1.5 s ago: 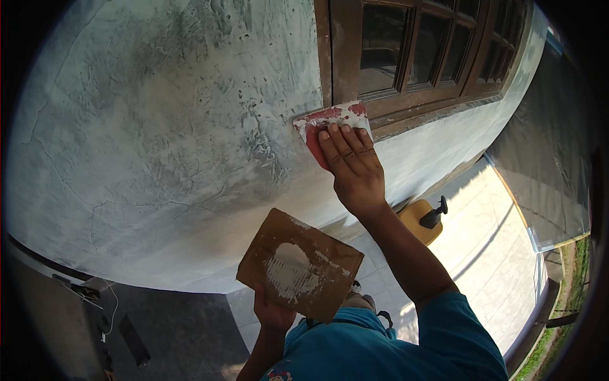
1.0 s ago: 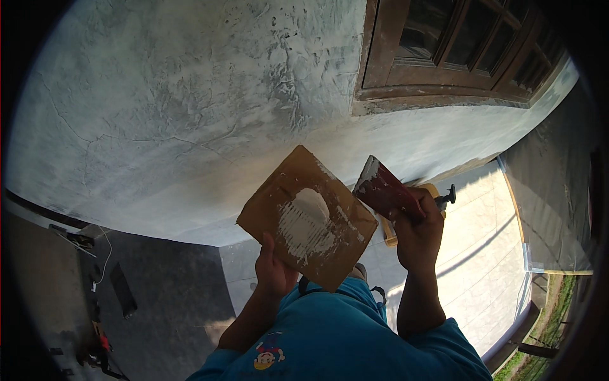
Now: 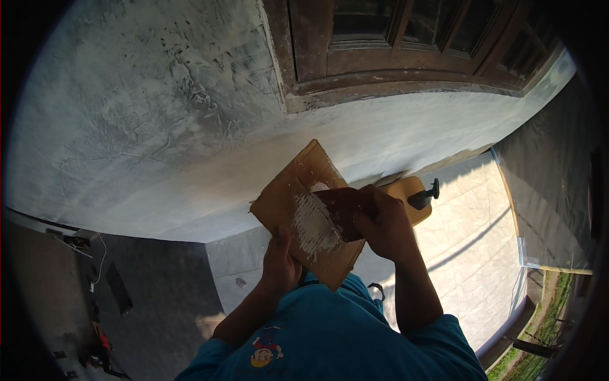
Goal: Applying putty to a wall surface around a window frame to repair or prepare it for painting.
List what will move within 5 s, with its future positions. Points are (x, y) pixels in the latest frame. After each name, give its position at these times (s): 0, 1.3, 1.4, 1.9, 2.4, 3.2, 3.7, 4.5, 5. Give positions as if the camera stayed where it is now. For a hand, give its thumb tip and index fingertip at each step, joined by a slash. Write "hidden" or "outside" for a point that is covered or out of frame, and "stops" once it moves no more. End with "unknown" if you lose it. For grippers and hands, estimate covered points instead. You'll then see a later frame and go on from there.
red putty scraper: (348, 211) (359, 203) (359, 204) (334, 218) (341, 211) (328, 220) (325, 209) (323, 222) (320, 182)
cardboard palette with putty: (311, 213) (310, 214) (309, 214) (304, 210) (302, 212) (300, 210) (302, 210) (298, 208) (267, 221)
left hand: (277, 227)/(298, 212) (269, 222)/(294, 208) (268, 223)/(292, 209) (269, 222)/(289, 206) (266, 220)/(288, 206) (270, 215)/(293, 202) (274, 221)/(295, 204) (266, 219)/(291, 202) (236, 228)/(250, 213)
right hand: (358, 215)/(357, 198) (369, 212)/(364, 197) (367, 213)/(364, 198) (342, 223)/(346, 211) (347, 219)/(348, 202) (332, 230)/(331, 214) (332, 217)/(332, 203) (336, 233)/(329, 220) (335, 198)/(328, 179)

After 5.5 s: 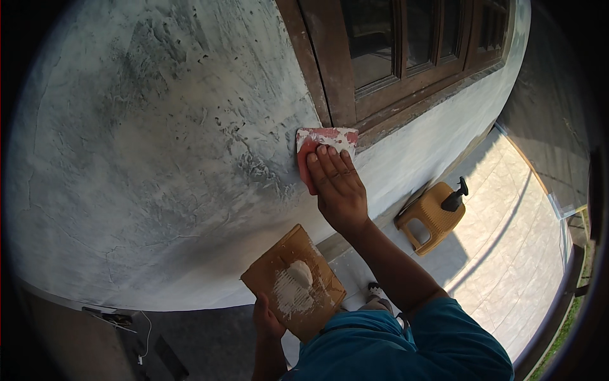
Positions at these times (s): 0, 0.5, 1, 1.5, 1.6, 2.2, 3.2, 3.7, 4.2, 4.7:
red putty scraper: (324, 154) (327, 154) (310, 190) (351, 135) (355, 133) (325, 152) (324, 180) (331, 131) (338, 127) (368, 133)
left hand: (256, 293)/(270, 277) (252, 286)/(269, 273) (250, 283)/(268, 270) (247, 284)/(266, 271) (247, 284)/(265, 272) (249, 285)/(266, 273) stops
right hand: (321, 180)/(309, 156) (322, 182)/(315, 154) (316, 211)/(301, 190) (361, 127)/(360, 117) (367, 120)/(364, 112) (323, 178)/(318, 156) (332, 201)/(319, 180) (333, 165)/(321, 134) (340, 159)/(329, 129) (384, 127)/(375, 107)

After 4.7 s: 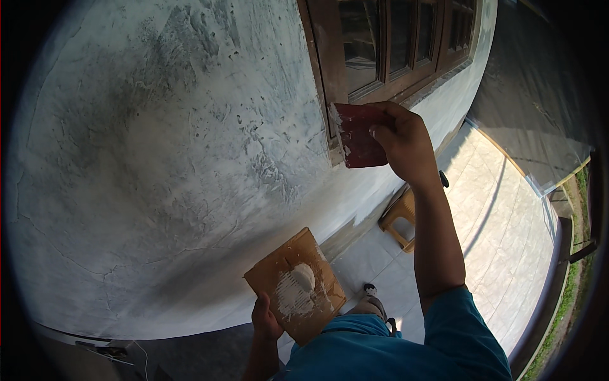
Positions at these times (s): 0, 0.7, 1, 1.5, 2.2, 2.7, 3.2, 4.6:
red putty scraper: (364, 133) (341, 139) (331, 183) (357, 152) (335, 149) (325, 141) (317, 161) (326, 182)
cardboard palette with putty: (296, 285) (310, 277) (314, 281) (309, 283) stops
left hand: (259, 293)/(273, 279) (276, 293)/(288, 276) (282, 299)/(290, 283) (275, 302)/(284, 284) (268, 298)/(281, 281) (268, 296)/(281, 279) (266, 297)/(279, 281) (268, 295)/(283, 278)
right hand: (378, 127)/(368, 110) (351, 172)/(337, 148) (340, 209)/(322, 195) (369, 152)/(356, 130) (328, 183)/(321, 164) (316, 172)/(301, 151) (313, 191)/(294, 174) (326, 205)/(309, 194)

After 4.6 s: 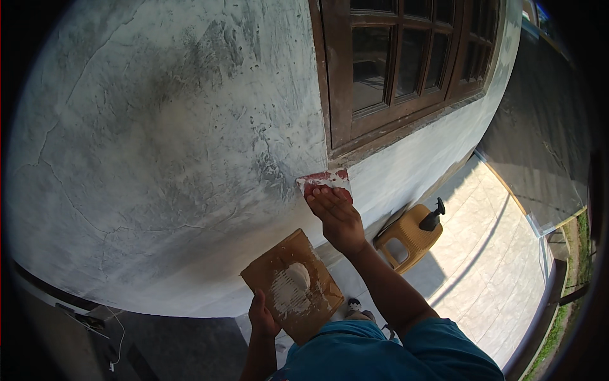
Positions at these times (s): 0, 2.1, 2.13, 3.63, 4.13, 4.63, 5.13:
red putty scraper: (325, 189) (352, 137) (351, 138) (329, 178) (331, 164) (319, 133) (313, 131)
cardboard palette with putty: (292, 286) (312, 274) (311, 275) (296, 282) stops
left hand: (254, 289)/(272, 275) (279, 294)/(286, 277) (278, 294)/(286, 277) (259, 292)/(272, 277) stops
right hand: (323, 210)/(308, 197) (363, 141)/(357, 119) (363, 141)/(355, 118) (330, 201)/(321, 180) (327, 191)/(320, 170) (321, 171)/(308, 146) (316, 169)/(301, 144)

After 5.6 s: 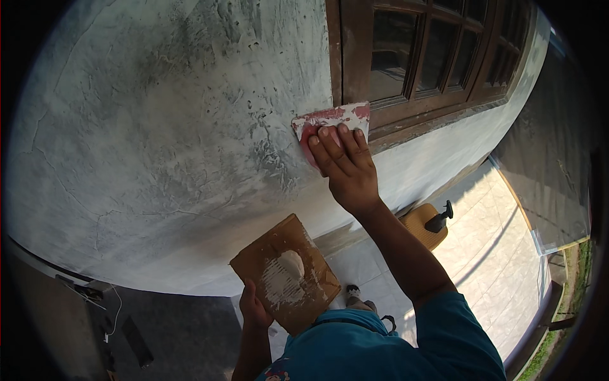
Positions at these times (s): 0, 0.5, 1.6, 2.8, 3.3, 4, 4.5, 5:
red putty scraper: (331, 132) (324, 148) (342, 147) (319, 150) (309, 140) (376, 249) (393, 263) (404, 259)
cardboard palette with putty: (285, 273) (288, 272) (291, 268) (295, 272) (294, 273) (312, 270) (353, 271) (368, 269)
left hand: (242, 279)/(260, 265) (246, 278)/(262, 264) (248, 280)/(263, 264) (253, 279)/(270, 263) (253, 279)/(269, 264) (271, 277)/(292, 260) (320, 277)/(342, 261) (334, 264)/(355, 253)
right hand: (328, 170)/(314, 148) (326, 181)/(310, 162) (349, 177)/(336, 151) (319, 183)/(306, 161) (313, 175)/(295, 152) (387, 259)/(388, 244) (401, 266)/(399, 251) (413, 261)/(410, 247)

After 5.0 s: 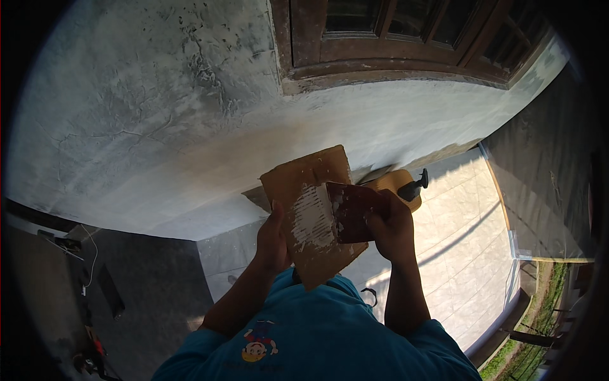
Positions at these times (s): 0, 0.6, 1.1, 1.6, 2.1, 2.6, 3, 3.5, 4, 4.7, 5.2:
red putty scraper: (357, 211) (359, 211) (381, 205) (372, 210) (379, 212) (395, 228) (424, 239) (480, 248) (511, 240) (523, 205) (529, 172)
cardboard palette with putty: (313, 214) (310, 214) (315, 211) (315, 212) (328, 212) (357, 213) (404, 216) (471, 224) (496, 217) (516, 182) (519, 160)
left hand: (274, 202)/(303, 195) (275, 204)/(306, 197) (264, 207)/(300, 194) (280, 214)/(307, 200) (294, 218)/(316, 213) (333, 208)/(349, 206) (387, 203)/(397, 202) (461, 207)/(465, 208) (491, 205)/(490, 206) (510, 163)/(509, 169) (515, 150)/(514, 155)
right hand: (367, 215)/(365, 199) (366, 214)/(365, 198) (388, 209)/(385, 193) (381, 212)/(377, 195) (388, 217)/(385, 202) (401, 235)/(402, 224) (430, 245)/(432, 238) (484, 251)/(484, 246) (514, 244)/(514, 238) (528, 210)/(526, 204) (532, 176)/(530, 170)

